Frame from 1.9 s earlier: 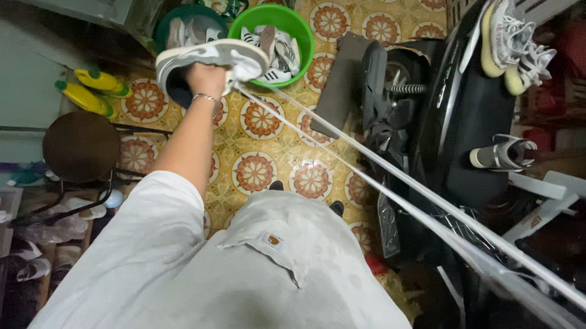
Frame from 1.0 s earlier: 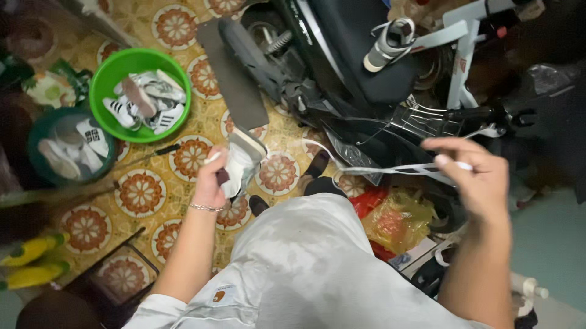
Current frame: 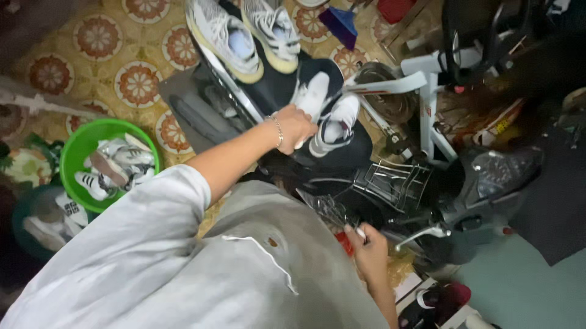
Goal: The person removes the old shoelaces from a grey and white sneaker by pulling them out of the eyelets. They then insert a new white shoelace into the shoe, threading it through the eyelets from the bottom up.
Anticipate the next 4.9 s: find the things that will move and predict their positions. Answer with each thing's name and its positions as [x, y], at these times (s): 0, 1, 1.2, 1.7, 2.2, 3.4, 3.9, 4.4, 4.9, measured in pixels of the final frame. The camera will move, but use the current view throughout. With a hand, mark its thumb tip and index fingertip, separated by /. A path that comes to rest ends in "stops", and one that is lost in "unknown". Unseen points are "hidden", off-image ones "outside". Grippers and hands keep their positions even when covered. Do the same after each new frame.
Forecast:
grey and white high-top sneaker: [311, 93] [317, 105] stops
grey and white high-top sneaker: [336, 124] [355, 126] [353, 127] [352, 147] [386, 195] [310, 307] [242, 313] [231, 320] [268, 299]
white shoelace: [359, 233] [358, 240] [363, 244] [362, 267] [407, 225] [310, 280] [248, 292] [227, 302] [265, 283]
white shoelace: [339, 129] [367, 112] [362, 118] [368, 135] [425, 202] outside outside outside outside
left hand: [290, 148]/[304, 140] [349, 151]/[347, 141] [356, 160]/[348, 152] [356, 163]/[350, 157] [371, 221]/[356, 211] outside/[283, 314] outside/[225, 318] outside [259, 325]/[249, 313]
right hand: [348, 231]/[361, 246] [347, 233]/[353, 250] [352, 236]/[355, 256] [349, 254]/[351, 268] [388, 220]/[393, 217] [307, 290]/[312, 288] [234, 302]/[238, 293] [223, 328]/[246, 312] [276, 300]/[289, 291]

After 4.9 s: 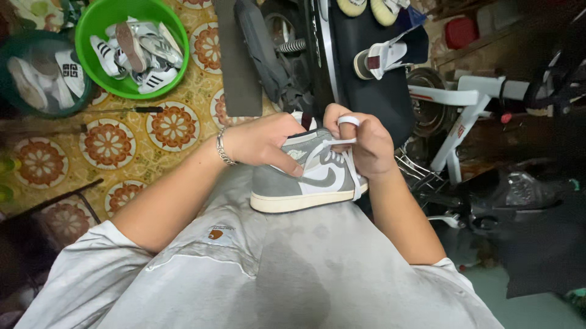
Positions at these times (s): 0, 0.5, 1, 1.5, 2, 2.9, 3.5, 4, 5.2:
grey and white high-top sneaker: [307, 170] [326, 181] [338, 156] [325, 125] [318, 163] [320, 164] [317, 167] [317, 166] [331, 136]
white shoelace: [348, 121] [371, 114] [406, 71] [364, 131] [342, 137] [340, 138] [343, 141] [360, 175] hidden
white shoelace: [333, 150] [355, 143] [357, 126] [328, 114] [324, 136] [323, 136] [323, 138] [335, 154] [319, 130]
left hand: [306, 173]/[295, 164] [330, 184]/[313, 174] [329, 191]/[303, 184] [332, 159]/[305, 164] [329, 158]/[302, 175] [315, 140]/[298, 169] [315, 145]/[297, 174] [318, 154]/[299, 179] [321, 196]/[302, 195]
right hand: [367, 126]/[355, 148] [393, 99]/[378, 135] [401, 66]/[394, 68] [332, 132]/[339, 127] [332, 143]/[337, 150] [330, 141]/[329, 145] [327, 150]/[330, 156] [348, 186]/[352, 187] [390, 121]/[373, 137]

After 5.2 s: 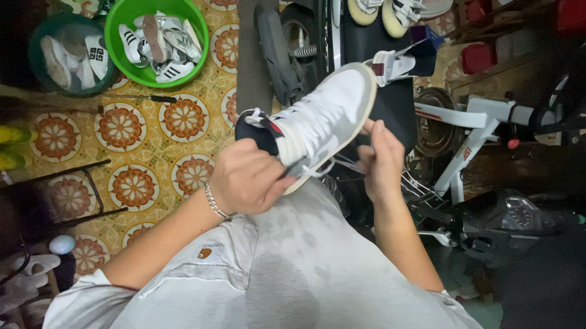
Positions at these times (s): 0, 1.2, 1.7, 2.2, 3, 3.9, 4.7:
grey and white high-top sneaker: [311, 123] [325, 74] [321, 92] [311, 99] [301, 109] [287, 116] [324, 92]
white shoelace: hidden [334, 144] [340, 144] [350, 145] [334, 144] [332, 147] [357, 135]
white shoelace: [309, 123] [316, 90] [325, 87] [312, 94] [302, 107] [291, 117] [329, 91]
left hand: [294, 180]/[278, 179] [305, 115]/[305, 104] [323, 137]/[303, 149] [333, 144]/[329, 143] [311, 150]/[308, 152] [293, 159]/[279, 178] [302, 161]/[312, 161]
right hand: [378, 121]/[361, 136] [307, 141]/[316, 132] [325, 146]/[324, 152] [341, 152]/[344, 167] [325, 155]/[339, 165] [323, 158]/[330, 172] [345, 141]/[341, 151]

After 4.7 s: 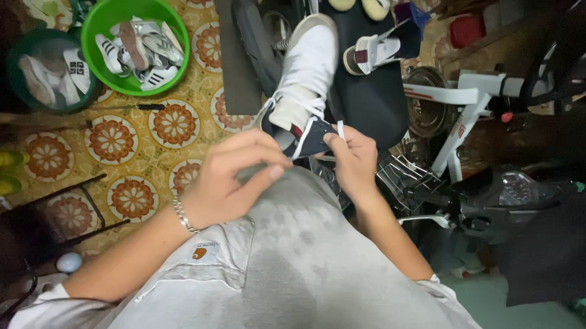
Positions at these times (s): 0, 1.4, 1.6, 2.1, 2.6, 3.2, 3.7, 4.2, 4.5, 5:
grey and white high-top sneaker: [302, 90] [270, 113] [256, 122] [245, 130] [246, 140] [242, 139] [244, 136] [296, 133] [325, 132] [343, 138]
white shoelace: [341, 130] [302, 111] [286, 99] [290, 104] [295, 127] [292, 132] [296, 122] [333, 113] [363, 113] [379, 118]
white shoelace: [300, 93] [264, 146] [245, 145] [234, 138] [238, 144] [215, 141] [238, 141] [286, 144] [316, 151] [339, 152]
left hand: [281, 169]/[292, 166] [259, 135]/[260, 131] [253, 132]/[247, 128] [255, 98]/[268, 97] [264, 119]/[267, 116] [223, 118]/[238, 118] [247, 127]/[257, 114] [298, 134]/[277, 127] [335, 139]/[313, 144] [342, 157]/[314, 159]
right hand: [330, 138]/[326, 149] [267, 114]/[274, 109] [256, 103]/[264, 104] [275, 100]/[275, 108] [283, 119]/[283, 128] [276, 125]/[277, 128] [278, 118]/[280, 124] [318, 109]/[318, 117] [347, 114]/[346, 119] [369, 121]/[363, 129]

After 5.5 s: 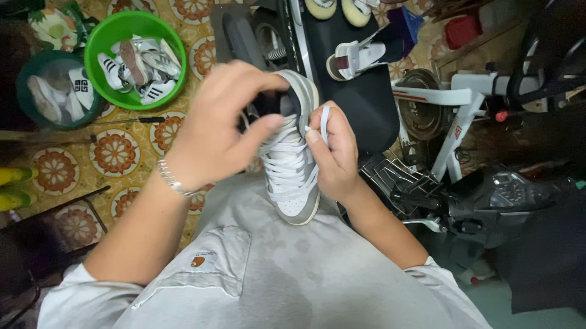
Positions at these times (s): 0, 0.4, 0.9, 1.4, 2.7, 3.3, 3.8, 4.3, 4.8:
grey and white high-top sneaker: [291, 148] [283, 151] [284, 149] [286, 155] [288, 162] [288, 158] [285, 154] [296, 152] [301, 143]
white shoelace: [324, 123] [323, 126] [331, 123] [327, 123] [330, 176] [330, 172] [339, 161] [307, 187] [310, 184]
white shoelace: [287, 157] [280, 160] [283, 159] [284, 164] [289, 170] [295, 158] [293, 157] stops
left hand: [282, 118]/[291, 94] [287, 107]/[308, 106] [293, 115]/[305, 109] [297, 122]/[301, 113] [313, 133]/[308, 134] [314, 123]/[310, 125] [310, 117]/[306, 118] [318, 125]/[311, 109] [308, 124]/[296, 128]
right hand: [315, 131]/[313, 135] [302, 128]/[302, 124] [311, 122]/[310, 121] [316, 121]/[310, 128] [357, 116]/[328, 145] [390, 117]/[376, 151] [395, 97]/[386, 94] [325, 113]/[287, 107] [337, 109]/[310, 103]

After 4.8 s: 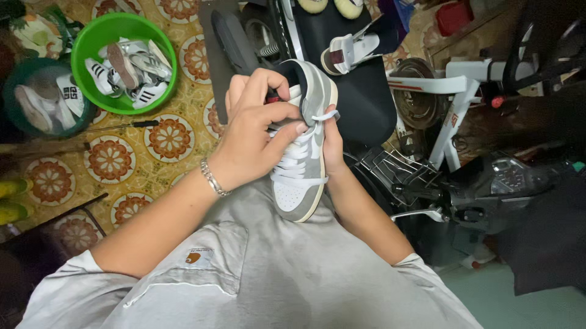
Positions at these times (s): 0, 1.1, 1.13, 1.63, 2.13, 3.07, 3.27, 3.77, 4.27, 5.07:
grey and white high-top sneaker: [300, 143] [304, 149] [302, 150] [296, 160] [287, 162] [264, 165] [256, 163] [282, 165] [320, 155] [317, 154]
white shoelace: [311, 182] [304, 195] [304, 197] [288, 210] [275, 214] [244, 210] [240, 209] [268, 210] [307, 200] [319, 200]
white shoelace: [292, 159] [285, 163] [285, 164] [264, 159] [248, 160] [227, 161] [246, 165] [243, 174] [301, 166] [305, 162]
left hand: [308, 124]/[296, 128] [298, 151]/[307, 130] [298, 153]/[306, 127] [254, 164]/[231, 164] [207, 138]/[196, 140] [195, 103]/[197, 121] [188, 135]/[191, 91] [245, 135]/[272, 146] [286, 131]/[290, 125] [275, 165]/[269, 164]
right hand: [335, 104]/[307, 101] [340, 128]/[317, 117] [338, 128]/[316, 116] [334, 146]/[313, 126] [332, 157]/[313, 133] [307, 161]/[289, 130] [299, 158]/[277, 128] [327, 157]/[302, 125] [357, 139]/[329, 111] [355, 133]/[328, 113]

